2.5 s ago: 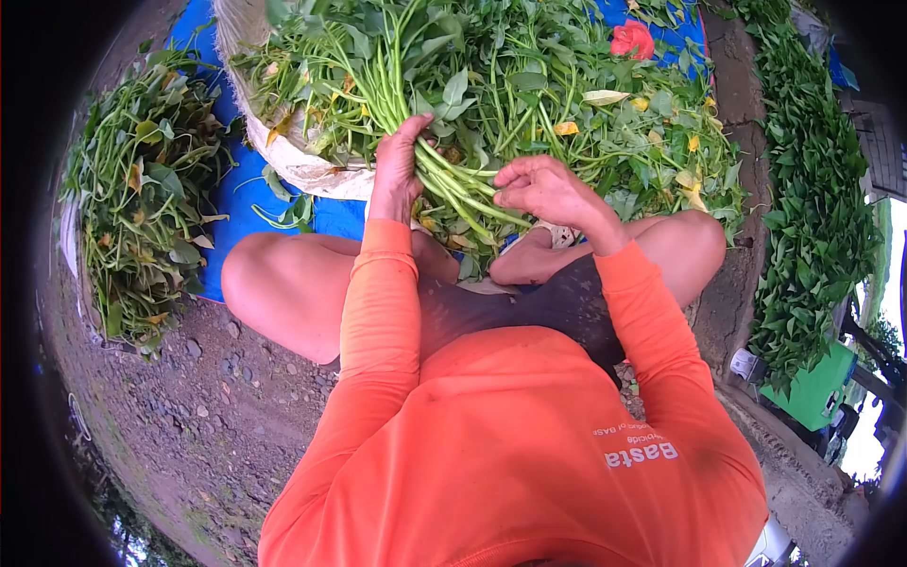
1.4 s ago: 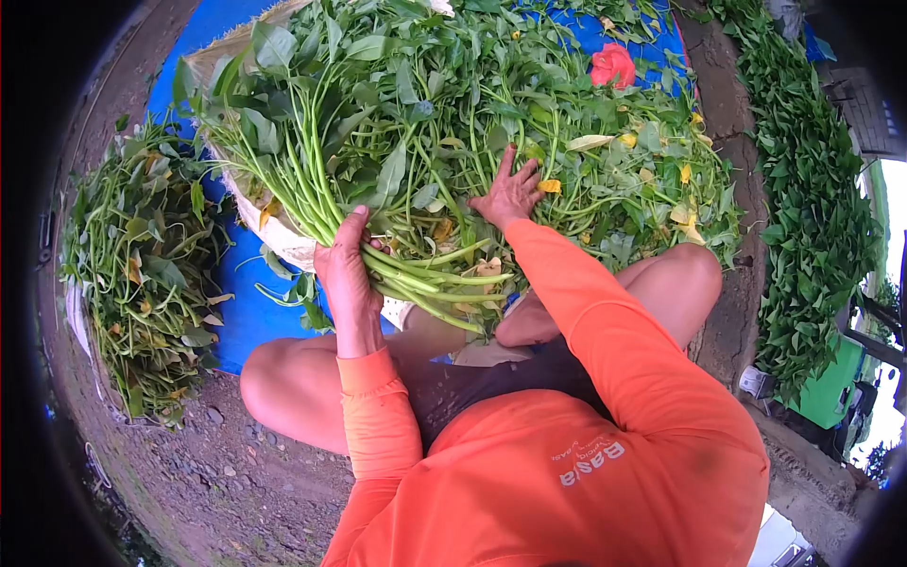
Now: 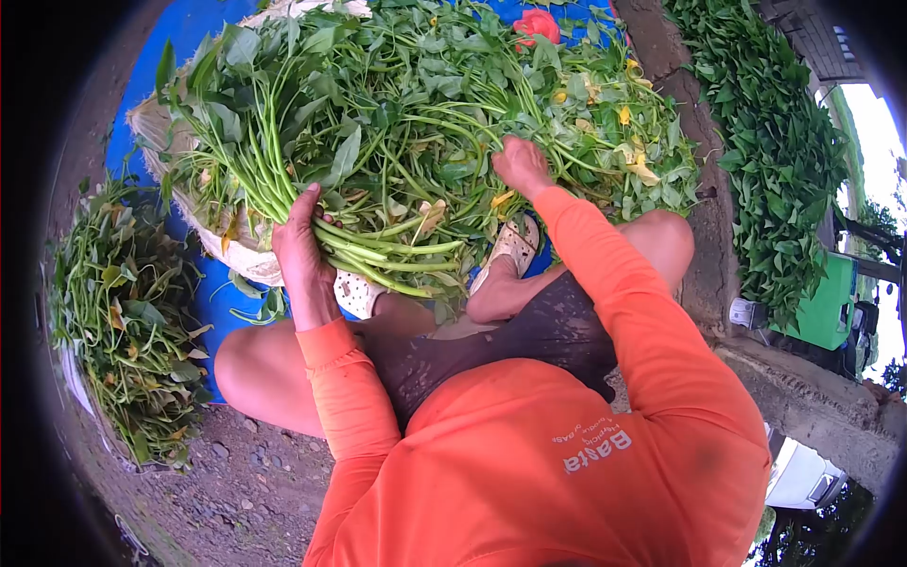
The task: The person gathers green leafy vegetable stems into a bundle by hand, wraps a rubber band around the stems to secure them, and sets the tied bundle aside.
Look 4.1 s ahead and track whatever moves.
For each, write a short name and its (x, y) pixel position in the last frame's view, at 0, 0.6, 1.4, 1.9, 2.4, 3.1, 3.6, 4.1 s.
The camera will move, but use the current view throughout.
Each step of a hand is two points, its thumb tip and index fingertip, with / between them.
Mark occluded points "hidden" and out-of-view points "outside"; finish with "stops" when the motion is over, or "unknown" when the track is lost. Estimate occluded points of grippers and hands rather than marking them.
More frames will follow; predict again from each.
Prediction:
bundle of leafy green stems: (288, 206) (296, 203) (367, 205) (355, 211) (290, 220) (336, 194) (387, 194) (378, 202)
long green leafy stem: (461, 122) (527, 75) (374, 178) (360, 189) (432, 127) (481, 89) (389, 170) hidden
left hand: (312, 185)/(313, 195) (325, 186)/(324, 194) (379, 194)/(397, 202) (382, 206)/(383, 204) (317, 206)/(317, 210) (367, 187)/(370, 196) (393, 194)/(420, 197) (397, 195)/(407, 199)
right hand: (502, 156)/(505, 152) (574, 100)/(557, 87) (407, 217)/(407, 206) (398, 229)/(393, 218) (453, 127)/(447, 135) (530, 157)/(518, 140) (429, 231)/(424, 226) (420, 236)/(419, 232)

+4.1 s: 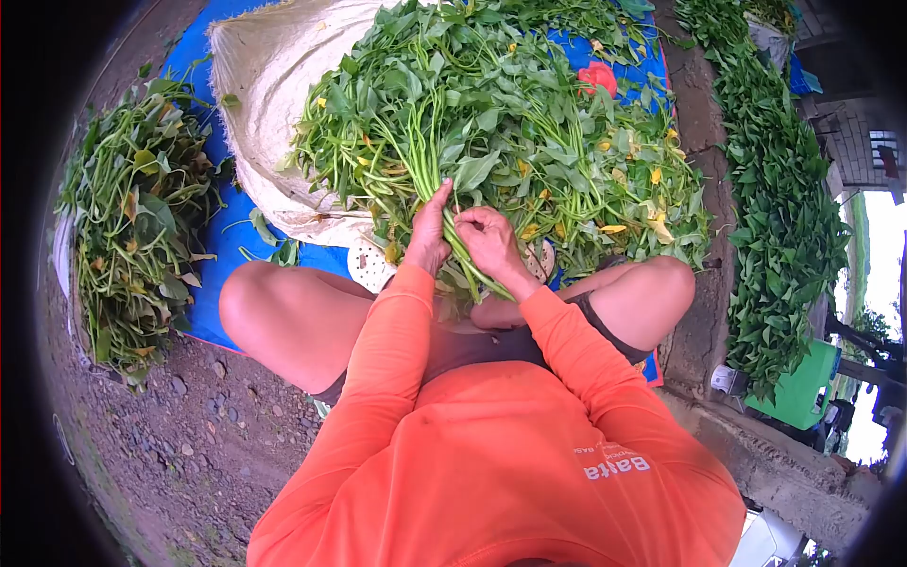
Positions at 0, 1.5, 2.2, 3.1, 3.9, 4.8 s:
bundle of leafy green stems: (428, 184) (380, 142) (369, 141) (361, 162) (369, 149) (415, 183)
long green leafy stem: hidden hidden hidden hidden (588, 112) (508, 93)
left hand: (448, 183)/(453, 191) (396, 137)/(404, 131) (385, 138)/(392, 132) (394, 151)/(386, 162) (396, 140)/(395, 155) (433, 171)/(440, 188)
right hand: (460, 224)/(459, 221) (569, 220)/(566, 221) (536, 279)/(523, 271) (448, 226)/(446, 233) (636, 153)/(644, 137) (529, 146)/(532, 139)

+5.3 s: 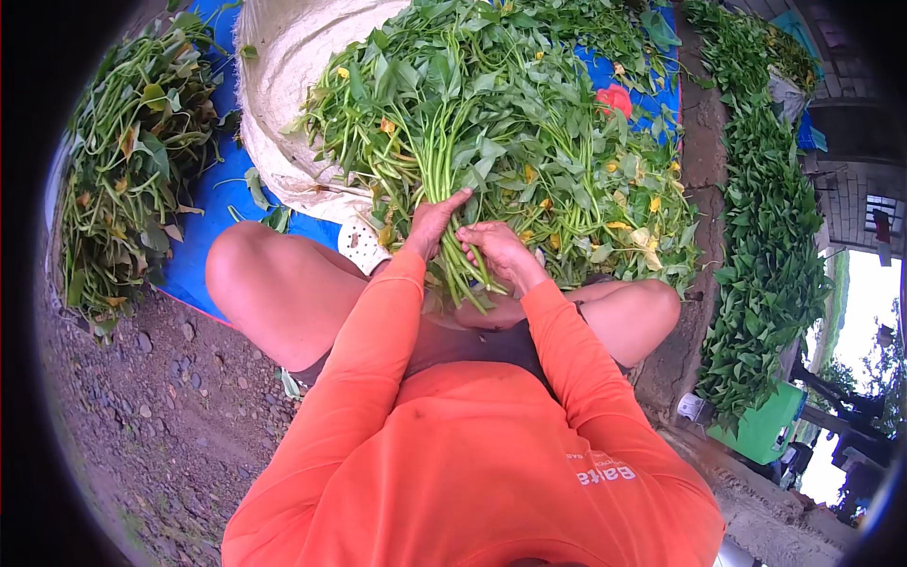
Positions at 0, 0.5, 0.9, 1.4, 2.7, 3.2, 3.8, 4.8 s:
bundle of leafy green stems: (438, 187) (428, 156) (454, 156) (461, 168) (435, 161) (448, 171) (470, 112) (570, 158)
long green leafy stem: hidden hidden hidden hidden (599, 131) (473, 153) hidden hidden
left hand: (462, 192)/(459, 201) (457, 170)/(458, 174) (477, 178)/(470, 186) (483, 187)/(478, 191) (460, 174)/(450, 182) (472, 177)/(473, 184) (439, 139)/(431, 118) (523, 121)/(611, 101)
right hand: (459, 232)/(458, 238) (557, 208)/(556, 203) (623, 132)/(621, 121) (614, 79)/(614, 77) (606, 203)/(605, 188) (480, 203)/(482, 194) (590, 176)/(581, 157) (592, 169)/(582, 134)

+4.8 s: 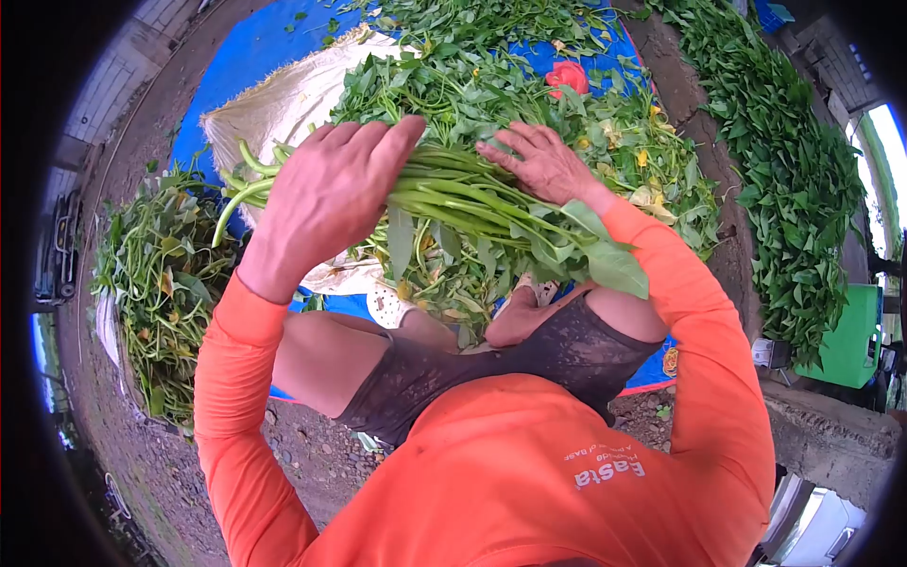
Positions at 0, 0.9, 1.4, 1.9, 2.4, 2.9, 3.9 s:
bundle of leafy green stems: (418, 184) (391, 191) (344, 218) (379, 201) (397, 209) (396, 217) (410, 224)
long green leafy stem: hidden hidden hidden (552, 158) (542, 153) (485, 154) (417, 211)
left hand: (371, 179)/(415, 120) (411, 214)/(407, 214) (371, 213)/(374, 217) (405, 195)/(408, 203) (429, 210)/(429, 215) (426, 219)/(427, 224) (433, 227)/(431, 228)
right hand: (526, 160)/(489, 137) (411, 217)/(398, 161) (504, 157)/(505, 158) (570, 205)/(574, 206) (538, 211)/(545, 205) (510, 195)/(508, 189) (466, 261)/(474, 264)

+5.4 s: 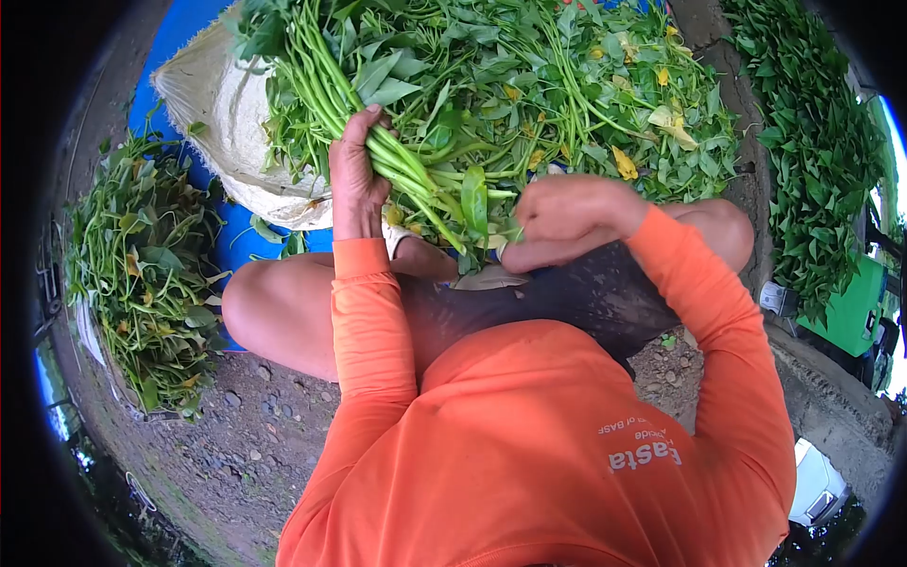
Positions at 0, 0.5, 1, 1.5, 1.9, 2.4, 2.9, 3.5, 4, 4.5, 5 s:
bundle of leafy green stems: (343, 113) (379, 95) (356, 102) (366, 102) (364, 103) (335, 111) (316, 121) (347, 109) (380, 111) (406, 113) (410, 125)
long green leafy stem: hidden hidden hidden hidden hidden hidden (576, 89) (566, 67) (581, 70) outside (418, 77)
left hand: (372, 107)/(376, 108) (401, 94)/(401, 100) (382, 104)/(383, 109) (392, 104)/(394, 110) (397, 99)/(394, 103) (361, 101)/(357, 108) (346, 108)/(346, 114) (374, 106)/(377, 114) (410, 111)/(412, 118) (441, 117)/(438, 120) (447, 130)/(444, 118)
right hand: (535, 238)/(539, 231) (520, 137)/(505, 109) (538, 238)/(532, 234) (507, 197)/(503, 176) (511, 235)/(518, 223) (495, 209)/(496, 190) (630, 126)/(631, 108) (581, 89)/(578, 94) (572, 48)/(571, 46) (534, 7)/outside (429, 101)/(424, 98)

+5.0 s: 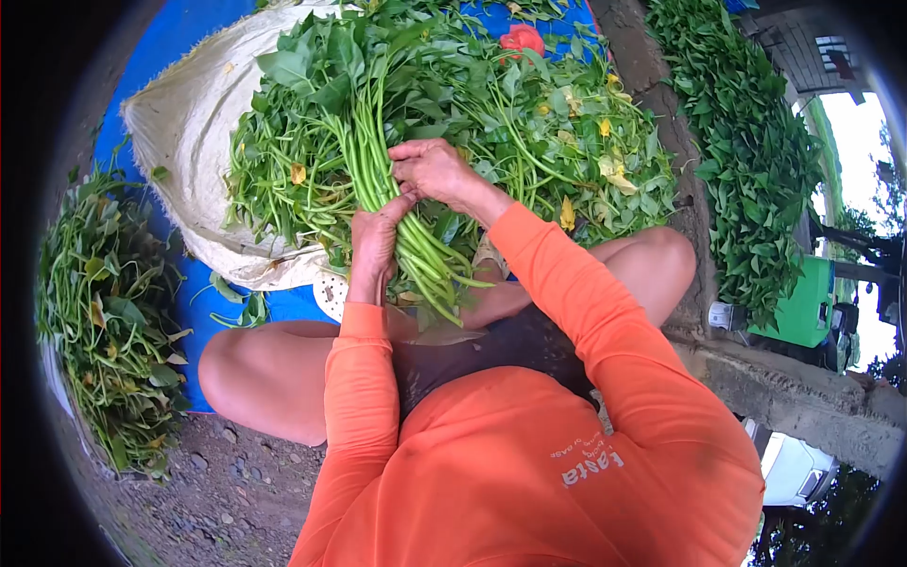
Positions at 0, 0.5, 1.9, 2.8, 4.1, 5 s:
bundle of leafy green stems: (377, 191) (349, 181) (365, 221) (334, 203) (344, 200) (319, 196)
long green leafy stem: (513, 130) (517, 114) (377, 204) hidden hidden hidden
left hand: (412, 197)/(408, 185) (380, 184)/(380, 188) (392, 218)/(360, 228) (360, 203)/(364, 206) (361, 199)/(384, 200) (339, 183)/(344, 189)
right hand: (395, 168)/(389, 164) (531, 140)/(534, 136) (395, 250)/(392, 253) (405, 210)/(400, 196) (422, 227)/(405, 231) (474, 259)/(474, 262)

